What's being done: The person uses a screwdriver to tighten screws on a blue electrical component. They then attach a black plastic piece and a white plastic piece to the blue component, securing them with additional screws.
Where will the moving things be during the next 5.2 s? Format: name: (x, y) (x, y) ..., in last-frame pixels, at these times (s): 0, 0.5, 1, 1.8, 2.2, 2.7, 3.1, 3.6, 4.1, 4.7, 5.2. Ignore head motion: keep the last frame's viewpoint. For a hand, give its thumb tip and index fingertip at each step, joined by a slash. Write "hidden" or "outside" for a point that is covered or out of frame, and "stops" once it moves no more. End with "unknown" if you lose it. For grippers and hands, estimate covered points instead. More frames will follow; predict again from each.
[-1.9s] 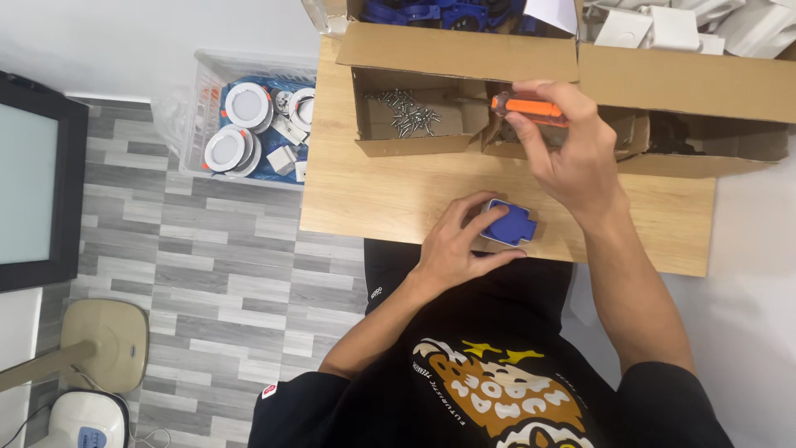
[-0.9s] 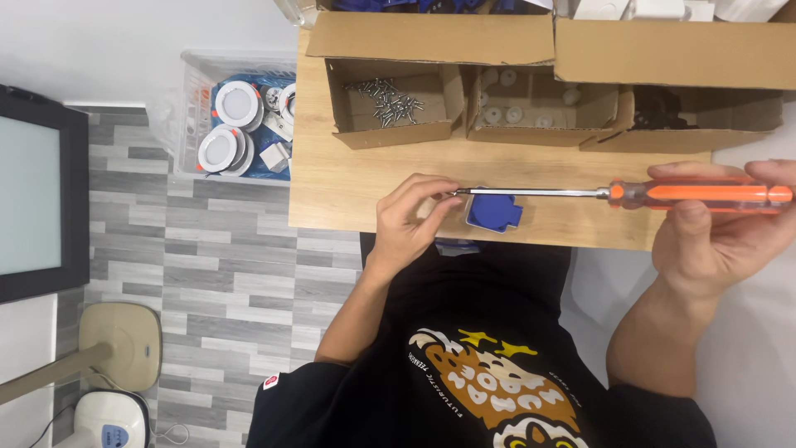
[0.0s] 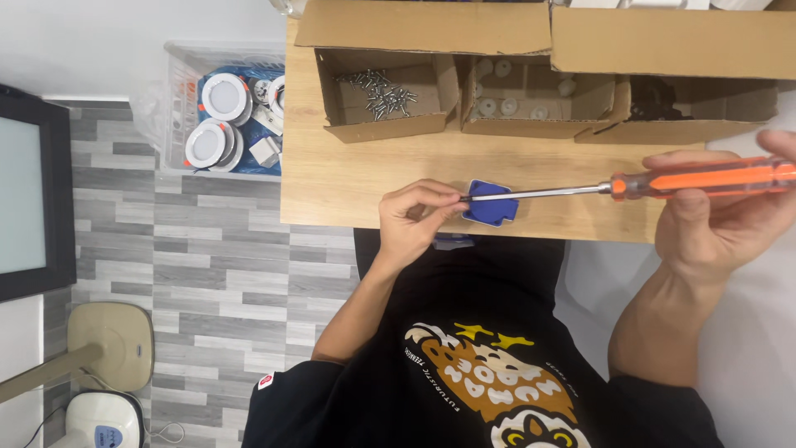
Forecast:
orange-handled screwdriver: (628, 187) (649, 221) (615, 207) (594, 198) (587, 216) (590, 193) (590, 184) (594, 192) (592, 182) (598, 186) (598, 189)
small silver screw: (458, 199) (509, 224) (511, 215) (512, 217) (515, 215) (518, 206) (521, 200) stops
left hand: (464, 212)/(457, 201) (502, 233)/(513, 201) (497, 228)/(506, 203) (491, 240)/(506, 205) (497, 241)/(507, 204) (507, 242)/(509, 195) stops
right hand: (691, 185)/(759, 142) (713, 230)/(682, 180) (654, 222)/(732, 170) (556, 214)/(664, 138) (624, 235)/(632, 188) (536, 213)/(637, 152) (595, 208)/(650, 130) (585, 201)/(632, 143) (560, 204)/(629, 119) (606, 210)/(645, 131) (602, 210)/(635, 137)

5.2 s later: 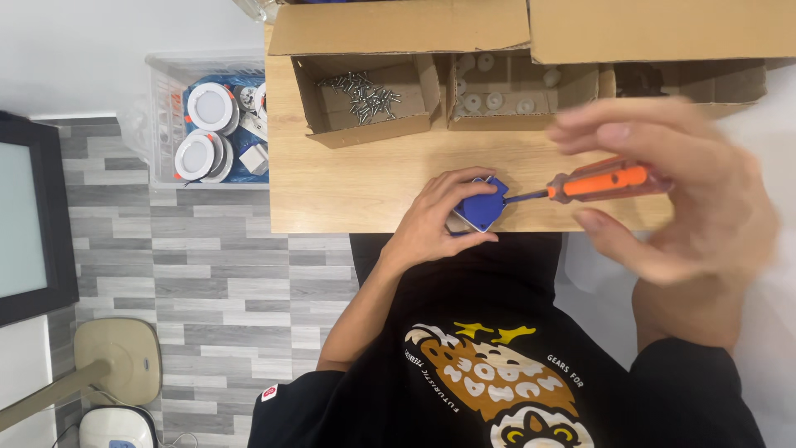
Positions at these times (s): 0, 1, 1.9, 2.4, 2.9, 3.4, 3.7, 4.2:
orange-handled screwdriver: (575, 187) (567, 201) (564, 190) (603, 174) (479, 80) (422, 74) (443, 75) (483, 86)
left hand: (498, 241)/(494, 188) (498, 238)/(493, 187) (498, 243)/(492, 190) (498, 237)/(489, 185) (495, 239)/(478, 171) stops
right hand: (582, 206)/(606, 133) (615, 210)/(603, 170) (551, 229)/(600, 152) (573, 175)/(627, 144) (501, 94)/(542, 47) (434, 85)/(457, 54) (461, 89)/(496, 57) (505, 100)/(552, 74)

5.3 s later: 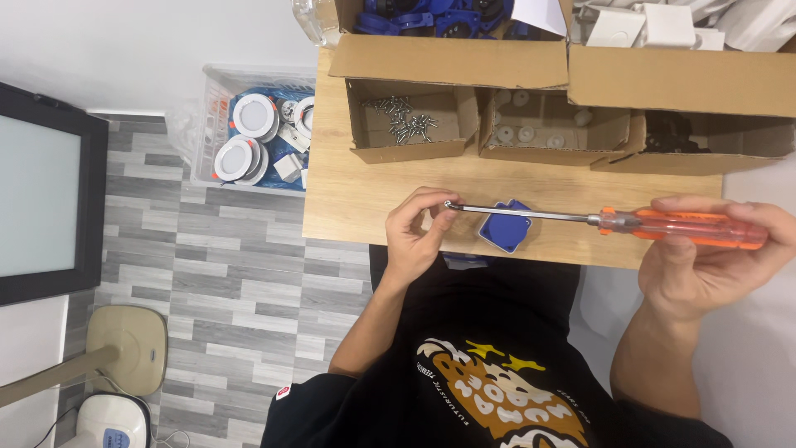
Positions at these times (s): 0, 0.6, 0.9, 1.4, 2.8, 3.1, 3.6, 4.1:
orange-handled screwdriver: (616, 221) (607, 218) (616, 224) (682, 253) (608, 235) (615, 231) stops
small silver screw: (449, 204) (450, 202) (470, 215) (541, 244) (527, 229) (527, 231) (528, 231) (534, 229)
left hand: (455, 210)/(457, 199) (454, 204)/(453, 198) (473, 218)/(471, 210) (499, 252)/(528, 223) (513, 257)/(523, 209) stops
right hand: (678, 236)/(737, 215) (657, 233)/(728, 213) (660, 236)/(751, 199) (736, 272)/(722, 220) (638, 260)/(696, 200) (594, 230)/(719, 172) (654, 248)/(623, 177) (624, 255)/(677, 193)

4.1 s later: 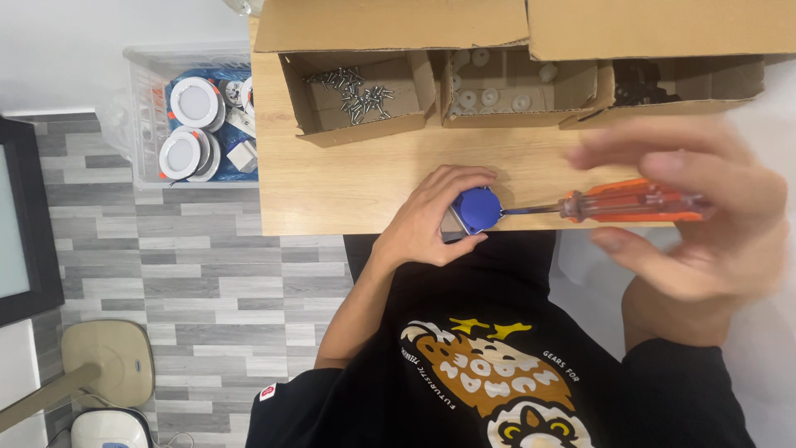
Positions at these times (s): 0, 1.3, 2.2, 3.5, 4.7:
orange-handled screwdriver: (587, 205) (580, 207) (585, 210) (578, 229) (574, 214)
right hand: (598, 230)/(652, 162) (564, 226)/(642, 179) (547, 230)/(636, 186) (625, 241)/(637, 225) (537, 235)/(624, 181)

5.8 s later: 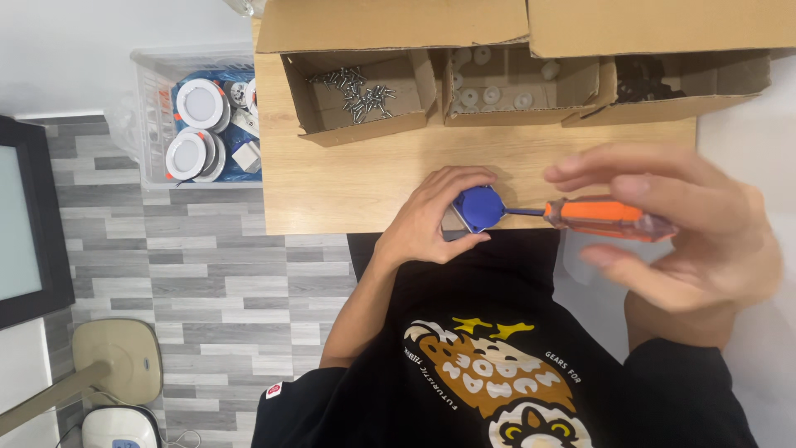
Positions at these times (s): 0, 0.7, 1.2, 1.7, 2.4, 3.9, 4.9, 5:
orange-handled screwdriver: (572, 214) (574, 205) (610, 134) (442, 65) (432, 66) (614, 281) (622, 230) (619, 222)
blue electrical socket: (476, 209) (476, 209) (470, 203) (468, 201) (468, 202) (464, 230) (470, 213) (472, 210)
small silver screw: hidden hidden hidden hidden hidden (421, 247) (498, 246) (497, 240)
left hand: (493, 237)/(493, 182) (493, 239)/(492, 183) (492, 243)/(476, 176) (488, 230)/(475, 176) (488, 230)/(475, 176) (428, 235)/(427, 220) (463, 237)/(489, 210) (467, 235)/(491, 205)
right hand: (586, 249)/(619, 185) (561, 209)/(622, 155) (675, 167)/(654, 121) (464, 82)/(496, 44) (453, 78)/(480, 42) (691, 308)/(790, 296) (650, 230)/(763, 187) (652, 226)/(754, 179)

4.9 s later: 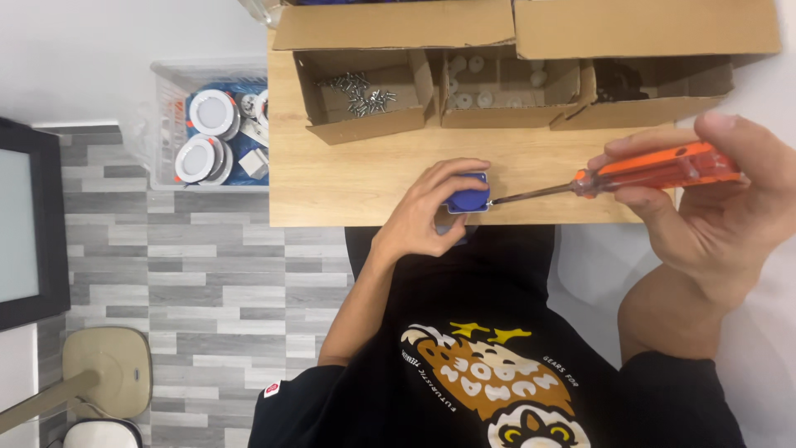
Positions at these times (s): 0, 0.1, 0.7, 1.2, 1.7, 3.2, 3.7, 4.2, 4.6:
orange-handled screwdriver: (599, 180) (597, 173) (562, 129) (558, 136) (553, 138) (548, 136) (550, 140) (608, 113) (430, 60)
blue electrical socket: (466, 194) (468, 193) (469, 177) (468, 177) (469, 177) (469, 177) (467, 178) (455, 183) (456, 182)
small silver screw: (490, 203) (489, 198) (492, 147) (491, 160) (491, 148) (490, 147) (481, 162) hidden hidden
left hand: (459, 218)/(484, 189) (464, 217)/(485, 186) (484, 198)/(484, 161) (483, 197)/(482, 161) (484, 197)/(484, 159) (482, 198)/(485, 159) (481, 199)/(481, 161) (471, 205)/(472, 163) (472, 205)/(469, 157)
right hand: (625, 184)/(711, 123) (627, 180)/(703, 117) (588, 149)/(608, 63) (521, 158)/(605, 72) (569, 162)/(591, 83) (573, 150)/(565, 77) (522, 164)/(584, 87) (666, 105)/(660, 81) (458, 68)/(478, 27)

